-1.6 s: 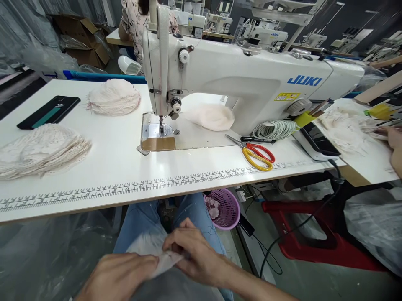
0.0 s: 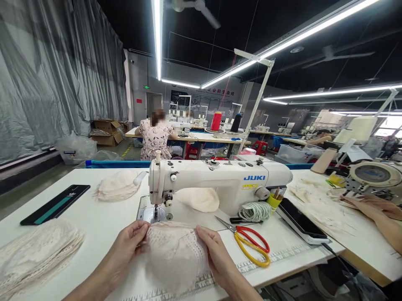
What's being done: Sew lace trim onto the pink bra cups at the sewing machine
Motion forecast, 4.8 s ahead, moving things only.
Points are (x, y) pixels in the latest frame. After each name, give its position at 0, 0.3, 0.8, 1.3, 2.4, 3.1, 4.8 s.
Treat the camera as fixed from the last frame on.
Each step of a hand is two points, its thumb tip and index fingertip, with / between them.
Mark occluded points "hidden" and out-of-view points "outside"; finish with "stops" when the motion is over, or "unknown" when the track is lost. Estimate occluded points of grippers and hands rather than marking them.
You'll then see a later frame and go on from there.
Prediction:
sheer mesh bra cup with lace: (175, 253) (180, 260) (152, 285) outside (137, 250) (135, 250) (141, 255)
pale pink lace piece: (179, 247) (186, 255) (197, 235) stops
left hand: (153, 221)/(151, 229) (168, 241)/(164, 236) (152, 261)/(161, 246) outside (138, 278)/(145, 275) (127, 281)/(139, 291) (130, 276)/(139, 282)
right hand: (197, 226)/(199, 241) (197, 226)/(202, 243) (181, 255)/(185, 220) outside (152, 250)/(148, 251) (157, 250)/(151, 260) outside/(166, 298)

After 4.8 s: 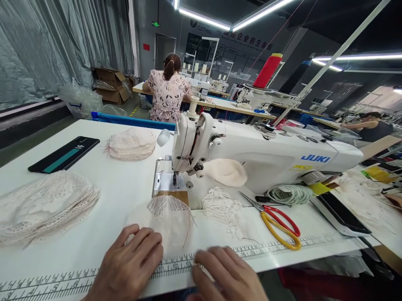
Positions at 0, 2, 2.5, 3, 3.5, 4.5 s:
sheer mesh bra cup with lace: (165, 224) (163, 200) (168, 179) (169, 182) (170, 180) (168, 178)
right hand: (193, 292)/(197, 274) (172, 213)/(175, 194) unknown

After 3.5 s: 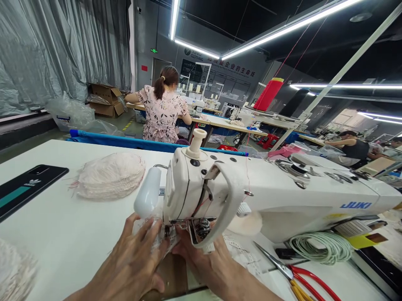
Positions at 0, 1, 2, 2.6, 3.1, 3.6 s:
sheer mesh bra cup with lace: (158, 234) (154, 232) (159, 220) outside hidden hidden
left hand: (175, 283)/(168, 244) (167, 256)/(168, 264) (165, 256)/(164, 232) (126, 285)/(132, 294) unknown
right hand: (179, 240)/(176, 231) (178, 272)/(180, 268) (185, 250)/(180, 244) outside/(173, 289) outside unknown

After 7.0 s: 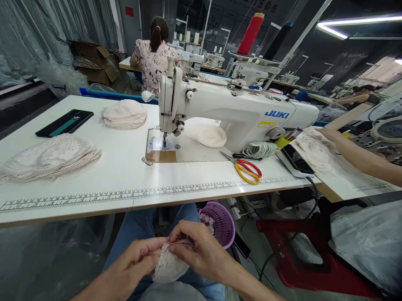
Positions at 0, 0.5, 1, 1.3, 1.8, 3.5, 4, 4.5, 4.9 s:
sheer mesh bra cup with lace: (170, 263) (165, 270) (161, 278) (153, 277) (159, 278) (144, 257) (144, 266) (144, 276) (146, 277)
pale pink lace piece: (168, 259) (165, 272) (159, 280) (151, 281) (158, 285) (143, 263) (144, 272) (144, 282) (146, 281)
left hand: (173, 252)/(180, 251) (166, 263)/(171, 265) (160, 269)/(160, 280) (146, 284)/(150, 282) (150, 286)/(142, 295) unknown
right hand: (171, 248)/(172, 247) (177, 277)/(178, 253) outside/(158, 252) (164, 294)/(167, 280) (178, 294)/(176, 276) (176, 272)/(165, 233) (175, 260)/(163, 252) (180, 256)/(166, 260) (160, 283)/(160, 278)

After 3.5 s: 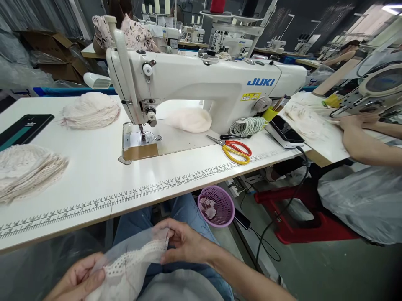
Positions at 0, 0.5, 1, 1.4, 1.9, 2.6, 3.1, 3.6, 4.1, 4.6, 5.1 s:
sheer mesh bra cup with lace: (129, 266) (130, 275) (131, 284) (133, 285) (141, 274) (147, 275) (153, 269) (154, 267) (158, 272) stops
pale pink lace piece: (129, 272) (131, 280) (132, 290) (133, 289) (141, 276) (146, 274) (151, 268) (153, 266) (156, 269) stops
right hand: (164, 274)/(153, 233) (163, 262)/(153, 252) (167, 257)/(156, 261) (145, 291)/(150, 281) (155, 288)/(159, 274) (153, 292)/(158, 273) (157, 276)/(164, 267) (156, 273)/(167, 266) (160, 281)/(175, 270) (157, 283)/(167, 271) (154, 283)/(166, 267)

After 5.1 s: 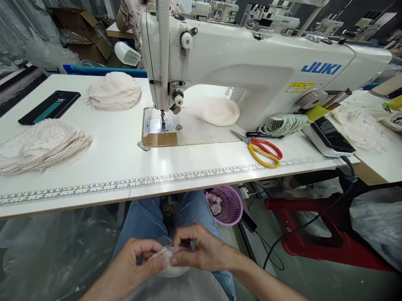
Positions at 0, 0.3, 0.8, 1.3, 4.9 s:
sheer mesh bra cup with lace: (170, 262) (172, 261) (196, 247) (208, 242) (254, 226)
pale pink lace piece: (168, 258) (172, 256) (194, 244) (208, 239) (252, 223)
left hand: (172, 258)/(171, 269) (178, 253)/(174, 266) (203, 239)/(195, 246) (221, 237)/(210, 240) (260, 219)/(253, 220)
right hand: (168, 274)/(178, 259) (172, 269)/(180, 252) (202, 235)/(201, 235) (227, 259)/(217, 244) (263, 149)/(264, 146)

